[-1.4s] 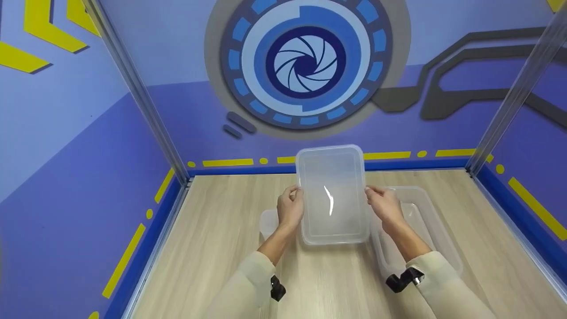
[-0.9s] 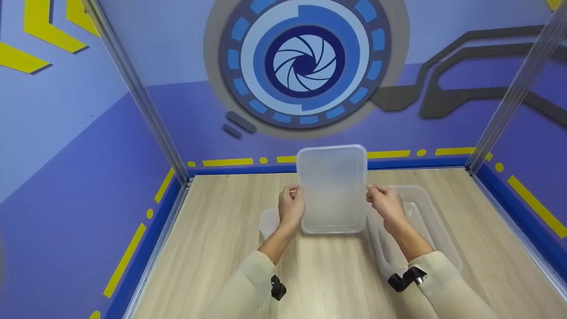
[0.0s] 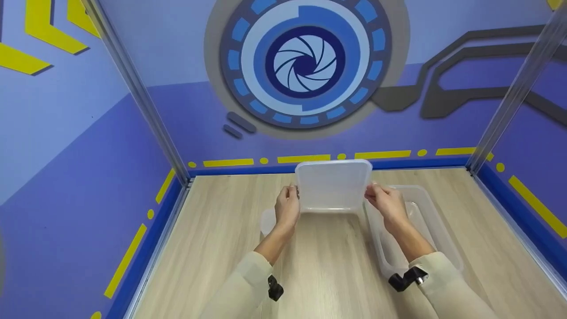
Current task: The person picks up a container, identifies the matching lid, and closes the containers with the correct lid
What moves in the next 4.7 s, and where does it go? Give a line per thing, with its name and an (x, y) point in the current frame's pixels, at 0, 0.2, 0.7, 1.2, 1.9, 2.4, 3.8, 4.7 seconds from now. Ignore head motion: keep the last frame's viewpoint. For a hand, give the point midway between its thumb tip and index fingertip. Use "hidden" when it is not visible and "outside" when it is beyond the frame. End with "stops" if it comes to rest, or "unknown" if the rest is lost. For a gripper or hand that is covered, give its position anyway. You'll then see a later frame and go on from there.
large translucent rectangular lid: (332, 186) (333, 186) (335, 188) (337, 192) (334, 197) (333, 200) (345, 202) (370, 206)
left hand: (299, 191) (299, 192) (301, 194) (304, 198) (301, 200) (300, 201) (313, 205) (336, 209)
right hand: (372, 189) (372, 189) (374, 191) (374, 192) (370, 200) (367, 203) (378, 201) (403, 201)

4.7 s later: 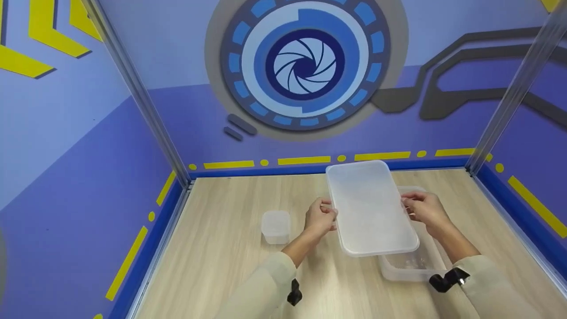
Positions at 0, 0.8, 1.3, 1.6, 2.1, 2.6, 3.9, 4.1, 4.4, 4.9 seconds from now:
large translucent rectangular lid: (370, 206) (388, 207) (399, 210) (402, 213) (412, 217) (415, 221) (413, 229) stops
left hand: (337, 210) (353, 210) (363, 212) (367, 215) (377, 217) (380, 220) (379, 228) (380, 228) (379, 229) (378, 225)
right hand: (403, 201) (421, 201) (431, 201) (433, 203) (443, 209) (447, 213) (447, 222) stops

